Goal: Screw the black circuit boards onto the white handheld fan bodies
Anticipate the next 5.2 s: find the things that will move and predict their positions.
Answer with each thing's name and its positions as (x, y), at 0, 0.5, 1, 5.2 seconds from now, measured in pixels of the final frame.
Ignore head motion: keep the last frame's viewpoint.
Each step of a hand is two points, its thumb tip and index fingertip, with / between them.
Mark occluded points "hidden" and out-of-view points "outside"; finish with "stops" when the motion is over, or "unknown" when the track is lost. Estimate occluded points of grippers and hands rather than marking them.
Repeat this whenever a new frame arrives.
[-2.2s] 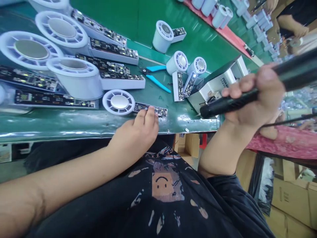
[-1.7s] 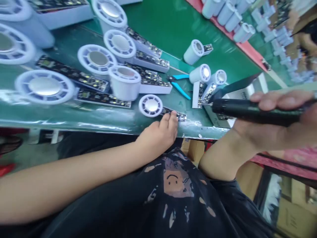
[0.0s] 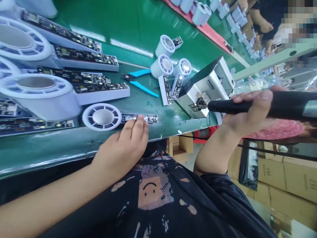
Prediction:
black electric screwdriver: (265, 106) (259, 105) (251, 107) (229, 133)
white handheld fan with circuit board: (118, 118) (115, 118) (118, 118) outside
right hand: (270, 91)/(275, 89) (246, 92)/(253, 91) (263, 91)/(256, 87) (210, 127)/(217, 119)

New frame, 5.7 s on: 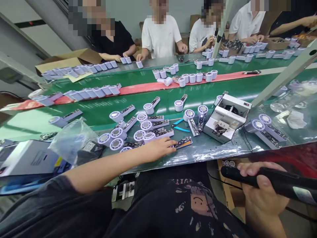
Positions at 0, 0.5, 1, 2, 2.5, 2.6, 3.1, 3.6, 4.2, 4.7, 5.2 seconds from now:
black electric screwdriver: (270, 180) (260, 169) (241, 152) (237, 153) (230, 140) (229, 141) (222, 156) (222, 156) (222, 156) (222, 156) (234, 146)
left hand: (165, 151)/(174, 152) (178, 146)/(176, 140) (177, 147)/(178, 143) (185, 149)/(184, 148) (181, 151)/(182, 144) (178, 151)/(179, 141) (173, 149)/(175, 141) (172, 149)/(174, 141) (175, 150)/(176, 145) (177, 149)/(179, 145) (181, 147)/(182, 147)
right hand: (256, 174)/(265, 166) (255, 169)/(262, 160) (242, 157)/(247, 147) (237, 157)/(243, 149) (229, 141)/(239, 133) (229, 146)/(247, 134) (206, 180)/(201, 172) (179, 148)/(177, 145) (178, 149)/(177, 146) (184, 149)/(183, 144) unknown

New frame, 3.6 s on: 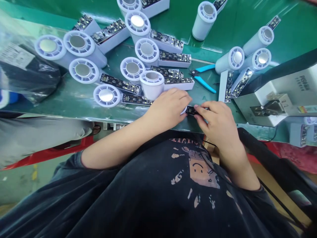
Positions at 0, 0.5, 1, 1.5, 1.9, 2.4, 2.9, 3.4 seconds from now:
black electric screwdriver: (277, 169) (277, 169) (277, 169) outside outside outside outside (281, 111)
left hand: (184, 111)/(190, 101) (189, 114)/(191, 107) (193, 114)/(195, 108) (198, 114)/(198, 113) stops
right hand: (196, 115)/(193, 108) (193, 114)/(191, 108) (202, 117)/(201, 110) unknown

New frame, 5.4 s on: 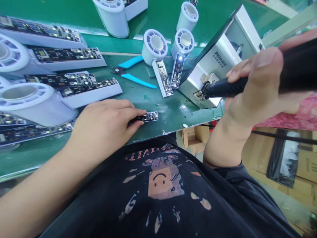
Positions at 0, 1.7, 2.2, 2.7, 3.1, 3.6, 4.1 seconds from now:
black electric screwdriver: (263, 78) hidden hidden hidden (287, 94) (282, 82) (252, 86)
white handheld fan with circuit board and orange battery: (121, 119) (119, 118) (117, 121) stops
left hand: (140, 118)/(144, 118) (140, 121)/(143, 116) (141, 136)/(142, 124) (137, 130)/(139, 135) (137, 130)/(140, 134) (136, 130)/(140, 130) (138, 136)/(142, 129)

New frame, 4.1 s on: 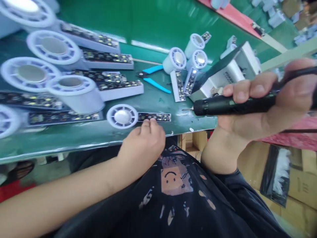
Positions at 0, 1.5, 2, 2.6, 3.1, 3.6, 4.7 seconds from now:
black electric screwdriver: (258, 100) (145, 89) (150, 89) (284, 110) (272, 99) (206, 108) (145, 101)
right hand: (297, 73)/(291, 64) (115, 68)/(146, 66) unknown

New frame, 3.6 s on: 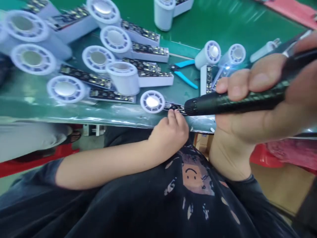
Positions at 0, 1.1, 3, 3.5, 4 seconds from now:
black electric screwdriver: (253, 94) (197, 68) hidden hidden outside
white handheld fan with circuit board and orange battery: (163, 104) (168, 104) hidden outside outside
white handheld fan with circuit board: hidden hidden outside outside (186, 96)
left hand: (177, 123)/(178, 117) (175, 125)/(178, 123) outside outside (168, 115)/(174, 81)

